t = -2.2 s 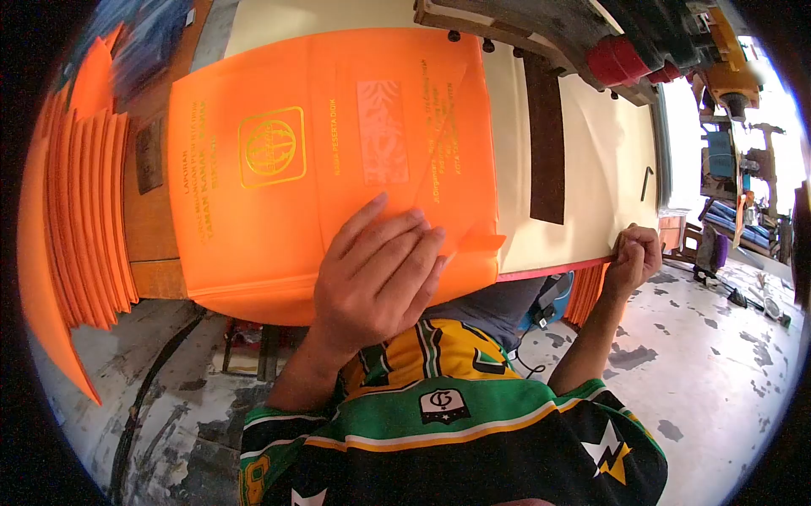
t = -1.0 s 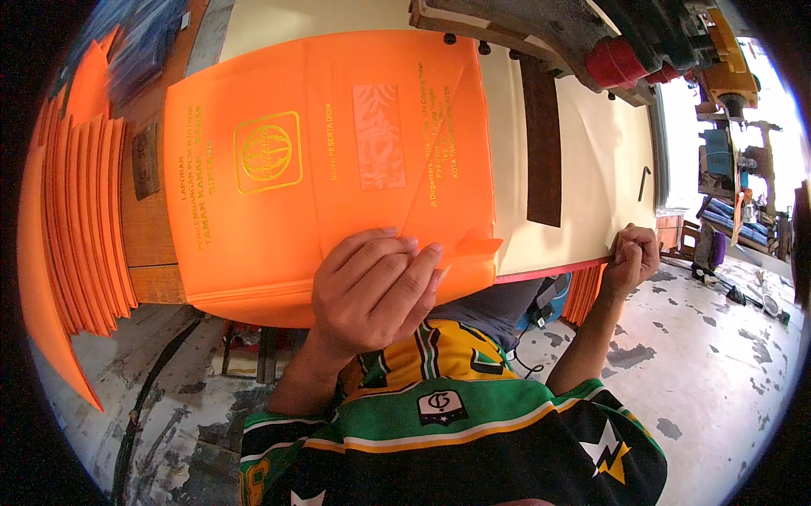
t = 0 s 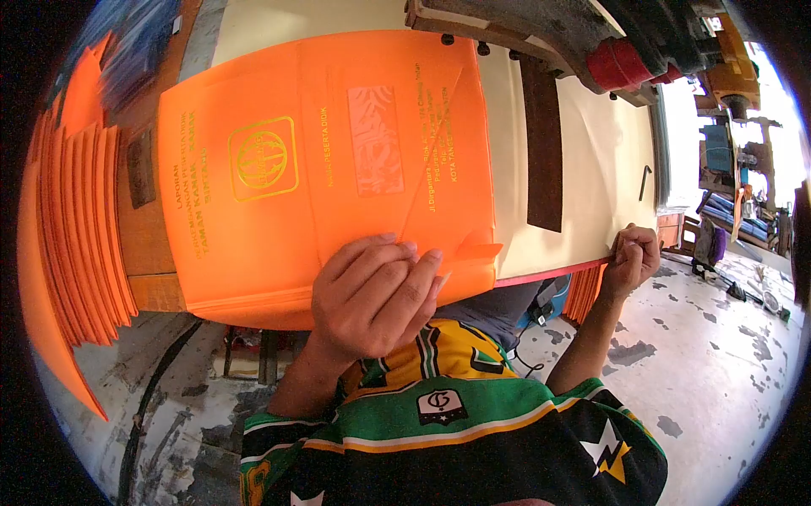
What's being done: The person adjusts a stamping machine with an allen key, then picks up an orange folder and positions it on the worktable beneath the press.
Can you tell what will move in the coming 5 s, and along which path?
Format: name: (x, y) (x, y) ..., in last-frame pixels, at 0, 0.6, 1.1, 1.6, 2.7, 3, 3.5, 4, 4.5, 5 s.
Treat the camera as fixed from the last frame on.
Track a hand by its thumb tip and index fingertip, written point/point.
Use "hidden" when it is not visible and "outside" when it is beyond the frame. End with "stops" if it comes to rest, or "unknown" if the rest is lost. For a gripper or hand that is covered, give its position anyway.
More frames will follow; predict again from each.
orange folder with gold print: (332, 181) (332, 181) (332, 181) (332, 181) (332, 181) (332, 181) (332, 181) (332, 181) (335, 183) (344, 203)
left hand: (430, 277)/(432, 254) (429, 281)/(432, 260) (430, 273)/(434, 261) (430, 268)/(433, 258) (432, 264)/(432, 253) (431, 265)/(432, 257) (432, 254)/(434, 233) (448, 258)/(436, 210) (445, 257)/(443, 218) (468, 303)/(471, 298)

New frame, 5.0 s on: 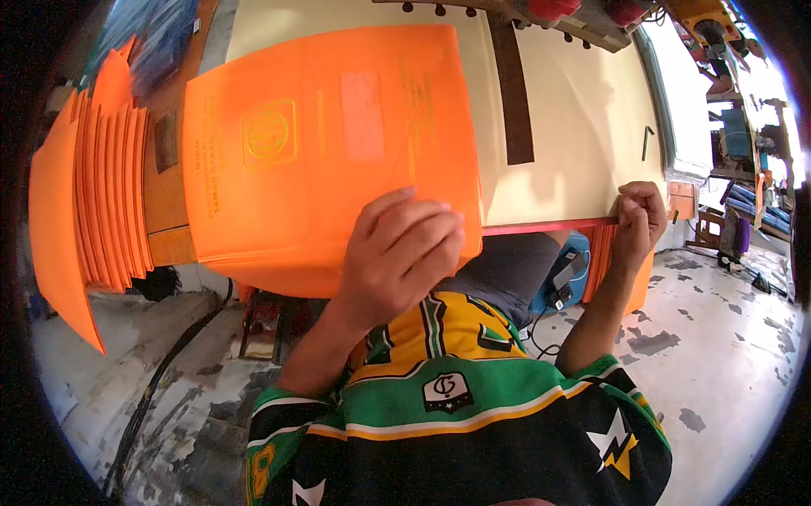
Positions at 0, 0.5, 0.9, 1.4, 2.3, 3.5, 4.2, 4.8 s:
orange folder with gold print: (333, 154) (355, 219) (359, 237) (365, 245) (406, 167) (397, 160) stops
left hand: (450, 246)/(452, 238) (441, 362)/(449, 355) (439, 376)/(447, 372) (442, 387)/(451, 379) (412, 195)/(414, 130) (409, 169)/(407, 106) stops
right hand: (630, 201)/(624, 195) (485, 250)/(440, 246) (492, 242)/(460, 234) (500, 263)/(472, 243) (536, 117)/(550, 100) (543, 105)/(542, 96) stops

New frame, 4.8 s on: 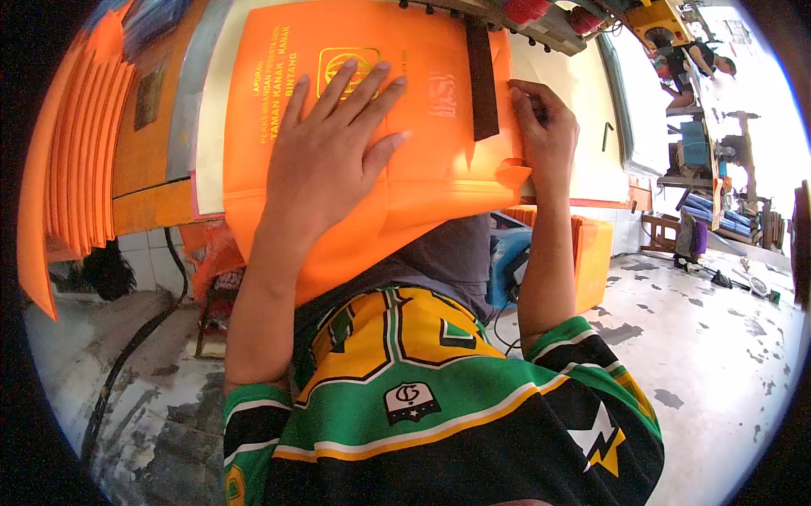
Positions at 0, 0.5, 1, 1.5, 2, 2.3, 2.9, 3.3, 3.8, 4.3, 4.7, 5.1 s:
orange folder with gold print: (376, 139) (386, 143) (393, 137) (415, 134) (397, 132) (397, 132) (394, 131) (386, 130) (380, 142) stops
right hand: (519, 93)/(515, 88) (514, 117)/(514, 102) (514, 131)/(515, 118) (514, 135)/(514, 122) (512, 135)/(512, 122) (512, 136)/(512, 123) (512, 136)/(511, 125) (510, 138)/(507, 127) (511, 134)/(508, 120) (512, 135)/(510, 122) (513, 133)/(511, 119) (520, 138)/(516, 130)

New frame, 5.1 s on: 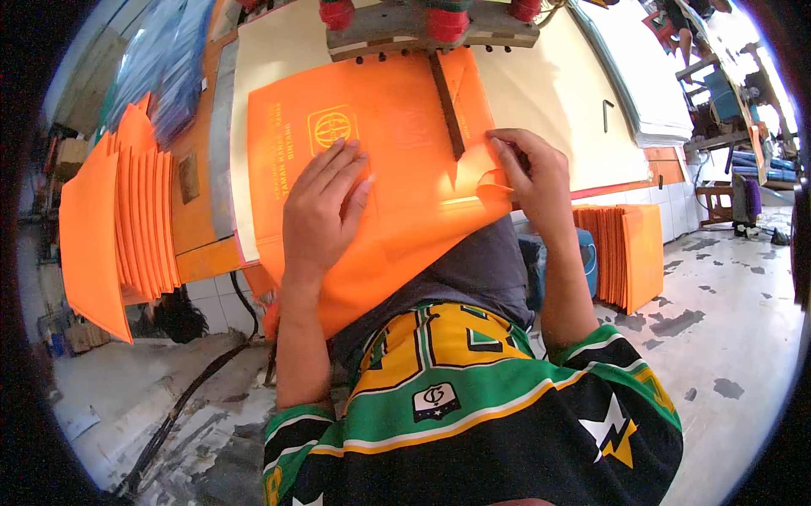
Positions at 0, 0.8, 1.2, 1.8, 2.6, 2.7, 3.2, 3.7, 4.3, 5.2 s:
left hand: (362, 179)/(361, 157) (338, 179)/(338, 170) stops
right hand: (498, 146)/(495, 139) (576, 168)/(583, 193) (584, 159)/(589, 187) stops

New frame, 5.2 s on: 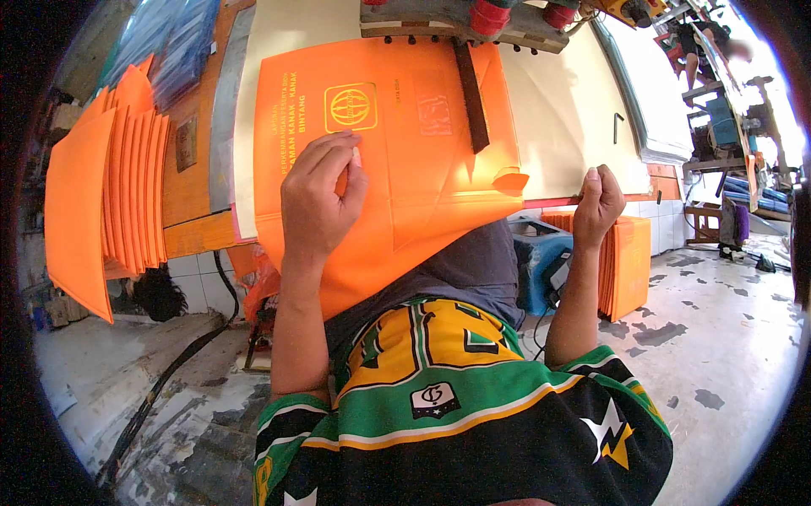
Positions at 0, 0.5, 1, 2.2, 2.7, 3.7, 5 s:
left hand: (353, 159)/(354, 147) (352, 160)/(351, 150) (352, 162)/(350, 157) (352, 164)/(349, 160) (352, 166)/(349, 160) (352, 164)/(350, 159) (395, 173)/(393, 125)

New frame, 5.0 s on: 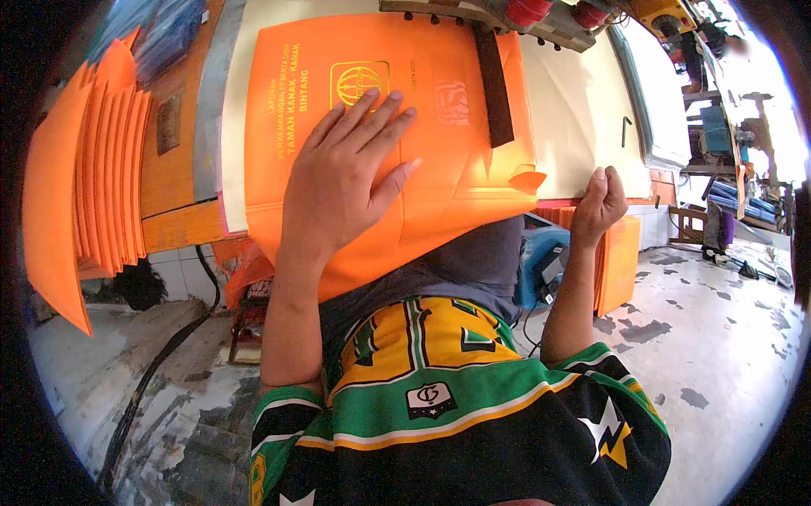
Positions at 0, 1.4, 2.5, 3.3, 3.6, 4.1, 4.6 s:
orange folder with gold print: (398, 149) (395, 142) (392, 145) (389, 146) (389, 148) (344, 180) (291, 161)
left hand: (408, 163)/(408, 110) (401, 161)/(404, 112) (235, 242)/(238, 242) (234, 243)/(228, 221) (233, 266)/(226, 241) (165, 252)/(161, 235) (296, 135)/(247, 107)

